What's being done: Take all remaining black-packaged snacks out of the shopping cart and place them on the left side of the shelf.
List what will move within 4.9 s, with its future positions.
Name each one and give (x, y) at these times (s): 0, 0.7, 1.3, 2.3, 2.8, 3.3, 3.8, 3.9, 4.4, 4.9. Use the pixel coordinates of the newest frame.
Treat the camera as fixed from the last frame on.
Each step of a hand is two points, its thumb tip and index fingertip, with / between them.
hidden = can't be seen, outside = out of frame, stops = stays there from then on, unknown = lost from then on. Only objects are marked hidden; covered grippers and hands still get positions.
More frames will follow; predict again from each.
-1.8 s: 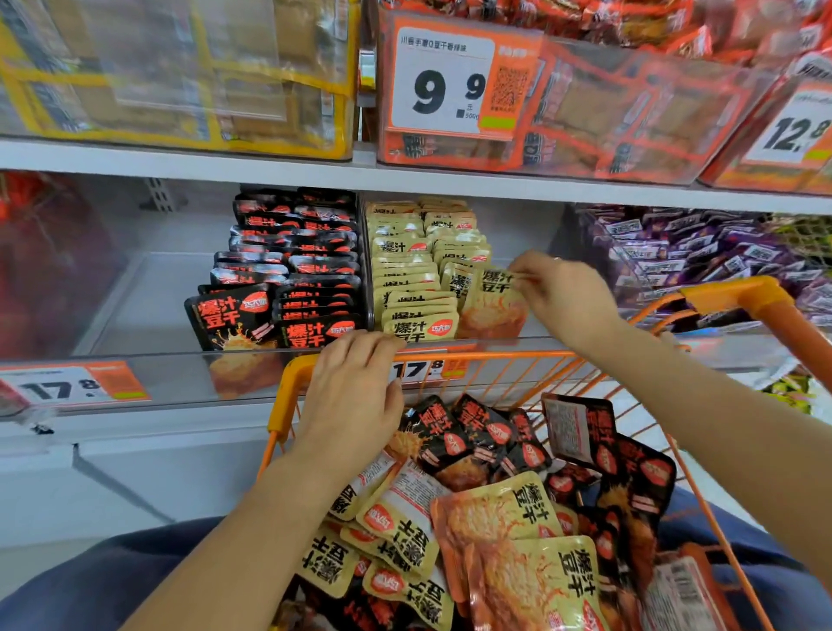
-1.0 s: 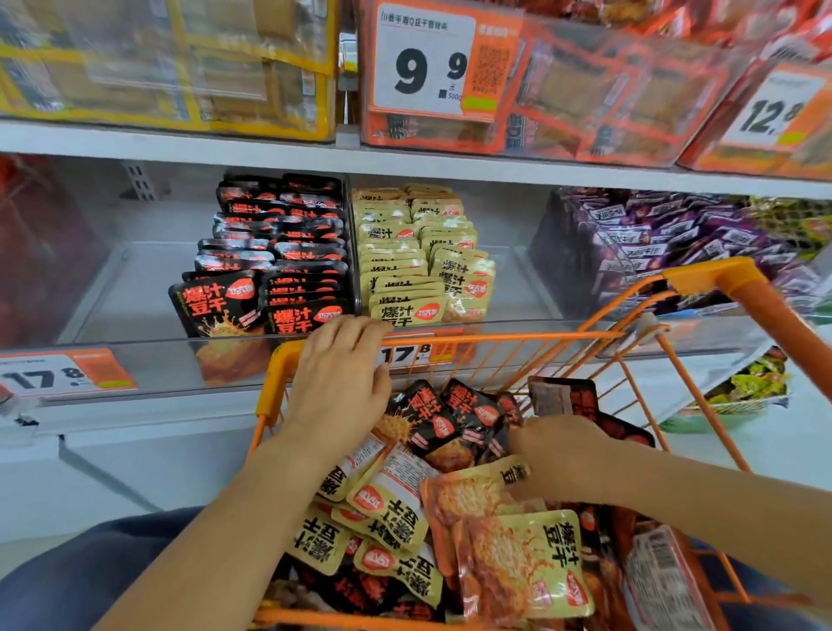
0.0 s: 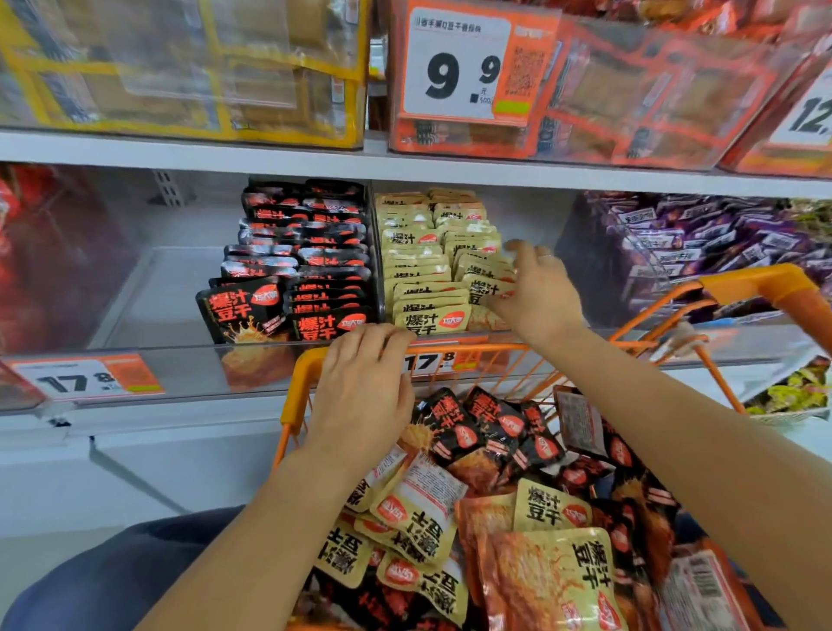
yellow dried tofu packet: (553, 579) (553, 579) (543, 427) (496, 321) (541, 319) (541, 319) (541, 319) (541, 319) hidden hidden
yellow dried tofu packet: (553, 510) (553, 510) (553, 510) (553, 510) (553, 510) (558, 462) (571, 284) (556, 266) (511, 310) (516, 324)
yellow dried tofu packet: (478, 523) (478, 523) (478, 523) (478, 523) (478, 523) (478, 523) (478, 523) (478, 523) (478, 523) (531, 540)
left hand: (401, 377)/(408, 337) (401, 375)/(408, 336) (552, 398)/(527, 335) (505, 311)/(545, 303) (611, 367)/(593, 364) (535, 416)/(523, 405) (562, 264)/(555, 238) (549, 250)/(541, 222) (516, 294)/(497, 272) (564, 536)/(550, 512)
right hand: (488, 297)/(509, 247) (516, 321)/(510, 320) (532, 392)/(536, 400) (598, 365)/(598, 360) (593, 387)/(617, 398) (611, 348)/(571, 370) (592, 338)/(597, 287) (612, 326)/(625, 253) (599, 347)/(582, 308) (575, 384)/(583, 396)

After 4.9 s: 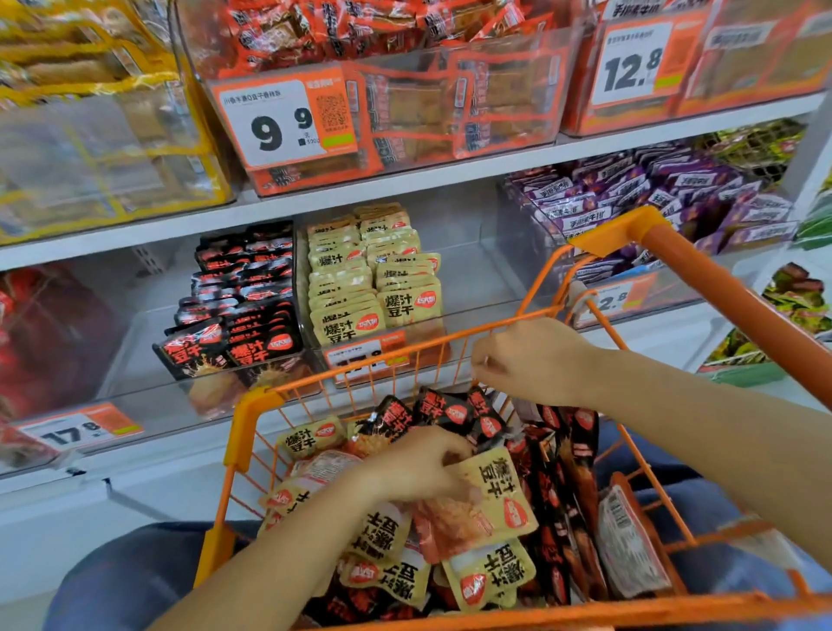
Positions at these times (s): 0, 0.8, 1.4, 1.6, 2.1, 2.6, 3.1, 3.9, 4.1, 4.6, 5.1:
yellow dried tofu packet: (474, 505) (414, 263) (419, 303) (409, 312) (409, 312) (409, 312) hidden hidden hidden hidden hidden
yellow dried tofu packet: (306, 484) (306, 484) (306, 484) (317, 492) (346, 512) (418, 413) (408, 281) (421, 298) (428, 312) (402, 316) (402, 316)
left hand: (486, 493)/(479, 476) (410, 248)/(401, 229) (411, 298)/(406, 277) (447, 468)/(448, 429) (411, 470)/(404, 483) (419, 407)/(418, 392) (413, 275)/(396, 236) (427, 288)/(417, 287) (418, 304)/(421, 304) (333, 300)/(348, 294) (338, 306)/(353, 300)
right hand: (466, 356)/(484, 366) (466, 298)/(464, 295) (456, 342)/(455, 356) (455, 353)/(454, 366) (441, 390)/(443, 394) (435, 426)/(449, 431) (467, 305)/(463, 285) (467, 307)/(458, 291) (466, 289)/(464, 279) (440, 237)/(420, 270) (409, 226)/(411, 224)

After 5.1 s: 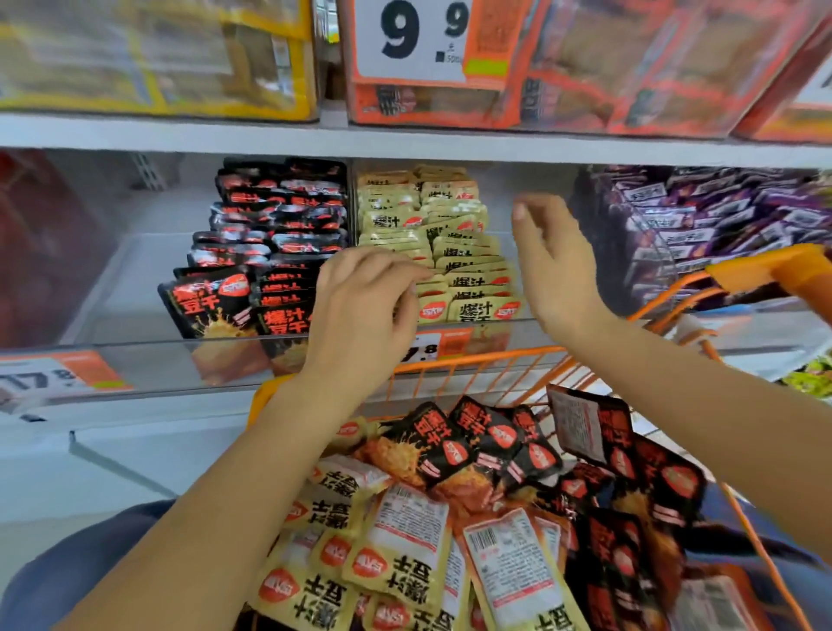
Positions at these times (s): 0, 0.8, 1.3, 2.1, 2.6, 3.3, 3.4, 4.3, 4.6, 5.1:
black dried tofu packet: (478, 445) (464, 448) (143, 248) (216, 328) (215, 321) stops
yellow dried tofu packet: (343, 479) (343, 479) (343, 479) (328, 480) (379, 400) (566, 232) (571, 238) (521, 232) (501, 204) (493, 194)
left hand: (411, 287)/(426, 282) (408, 417)/(404, 361) (132, 272)/(117, 257) (170, 307)/(171, 311) (367, 376)/(363, 349) (443, 248)/(423, 228) (477, 240)/(445, 220) (426, 263)/(398, 250) (415, 255)/(402, 259) (410, 254)/(402, 257)
right hand: (520, 205)/(512, 202) (479, 403)/(491, 396) (333, 310)/(331, 264) (302, 448)/(312, 409) (388, 344)/(389, 368) (566, 204)/(560, 215) (580, 210)/(577, 217) (526, 229)/(525, 225) (510, 208)/(496, 204) (503, 205)/(519, 205)

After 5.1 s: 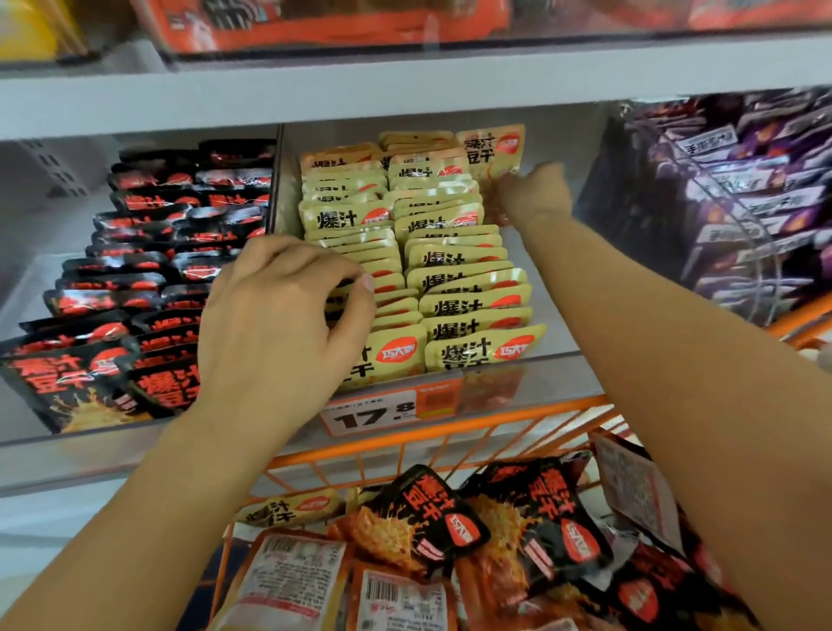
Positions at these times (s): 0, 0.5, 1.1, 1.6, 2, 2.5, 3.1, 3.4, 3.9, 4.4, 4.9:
black dried tofu packet: (530, 527) (530, 527) (539, 580) hidden outside hidden hidden hidden hidden hidden hidden
black dried tofu packet: (410, 526) (410, 526) (410, 526) (410, 526) (410, 526) (391, 548) (170, 604) outside (39, 444) (60, 434) (60, 434)
yellow dried tofu packet: (400, 604) (400, 604) (400, 604) (400, 604) (400, 604) (400, 604) (400, 604) (400, 604) (400, 604) outside outside
left hand: (358, 275)/(354, 274) (439, 439)/(422, 399) (445, 547)/(448, 469) outside (56, 398)/outside (24, 363)/(27, 363) (151, 613)/(123, 587) outside (8, 389)/outside outside outside/(369, 617)
right hand: (506, 177)/(528, 175) (549, 375)/(535, 345) (539, 533)/(562, 532) (257, 391)/(261, 382) (329, 464)/(308, 458) (419, 535)/(422, 519) (332, 503)/(314, 471) (338, 475)/(319, 468) (303, 532)/(284, 543) outside/(381, 608) (436, 624)/outside

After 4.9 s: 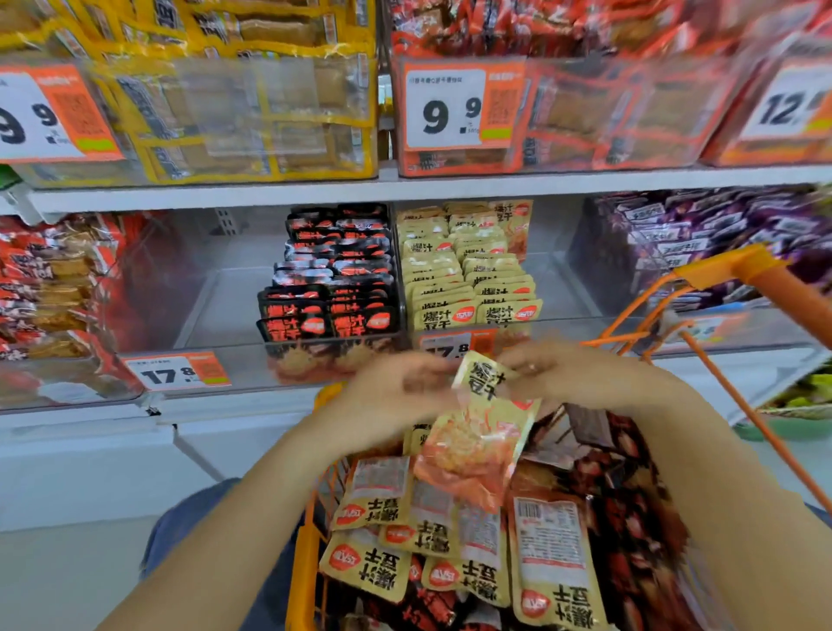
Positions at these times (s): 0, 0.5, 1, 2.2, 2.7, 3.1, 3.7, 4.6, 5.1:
yellow dried tofu packet: (478, 429) (578, 247) (521, 235) (513, 228) (513, 228) (513, 228) (513, 228) hidden hidden
yellow dried tofu packet: (373, 492) (373, 492) (373, 492) hidden (479, 481) (517, 454) (580, 252) (515, 231) (517, 228)
left hand: (467, 394)/(468, 379) (474, 295)/(460, 273) (466, 311)/(459, 289) (458, 476)/(467, 424) (429, 397)/(452, 411) (501, 416)/(500, 423) (491, 304)/(479, 295) (469, 310)/(467, 288) (476, 311)/(473, 280)
right hand: (492, 393)/(487, 400) (591, 248)/(584, 245) (522, 241)/(522, 240) (500, 431)/(502, 422) (479, 441)/(489, 465) (521, 413)/(508, 426) (584, 241)/(591, 237) (515, 251)/(532, 242) (554, 240)/(562, 225)

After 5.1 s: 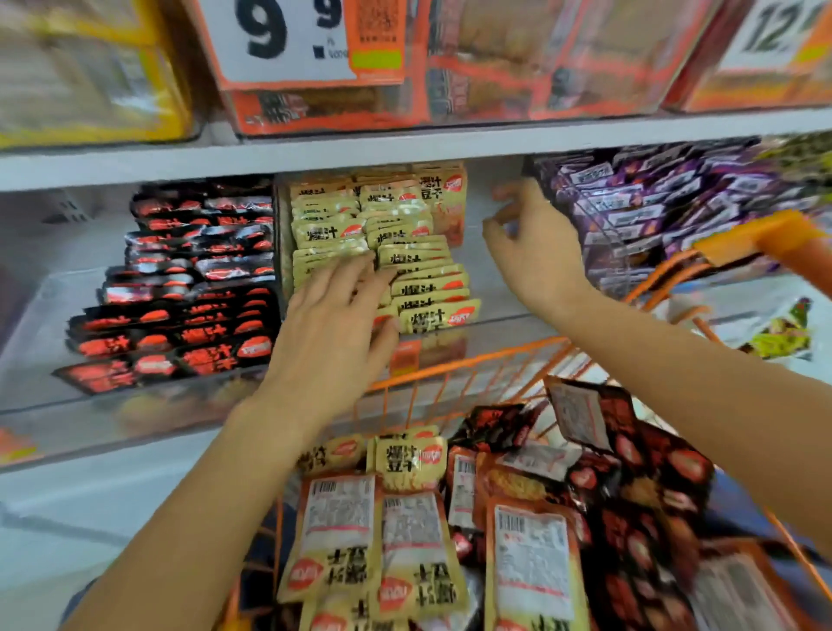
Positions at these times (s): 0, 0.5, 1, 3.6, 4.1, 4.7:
yellow dried tofu packet: (517, 484) (503, 487) (512, 462) (434, 206) stops
yellow dried tofu packet: (533, 569) (533, 569) (533, 569) (509, 576) (472, 454) (528, 227)
left hand: (391, 320)/(387, 277) (394, 451)/(403, 413) (405, 414)/(408, 410) (390, 455)/(400, 460) (381, 435)/(396, 426) (376, 324)/(364, 300)
right hand: (488, 216)/(498, 195) (562, 587)/(466, 548) (519, 501)/(545, 505) (518, 563)/(457, 527) (461, 468)/(463, 467) (518, 218)/(533, 221)

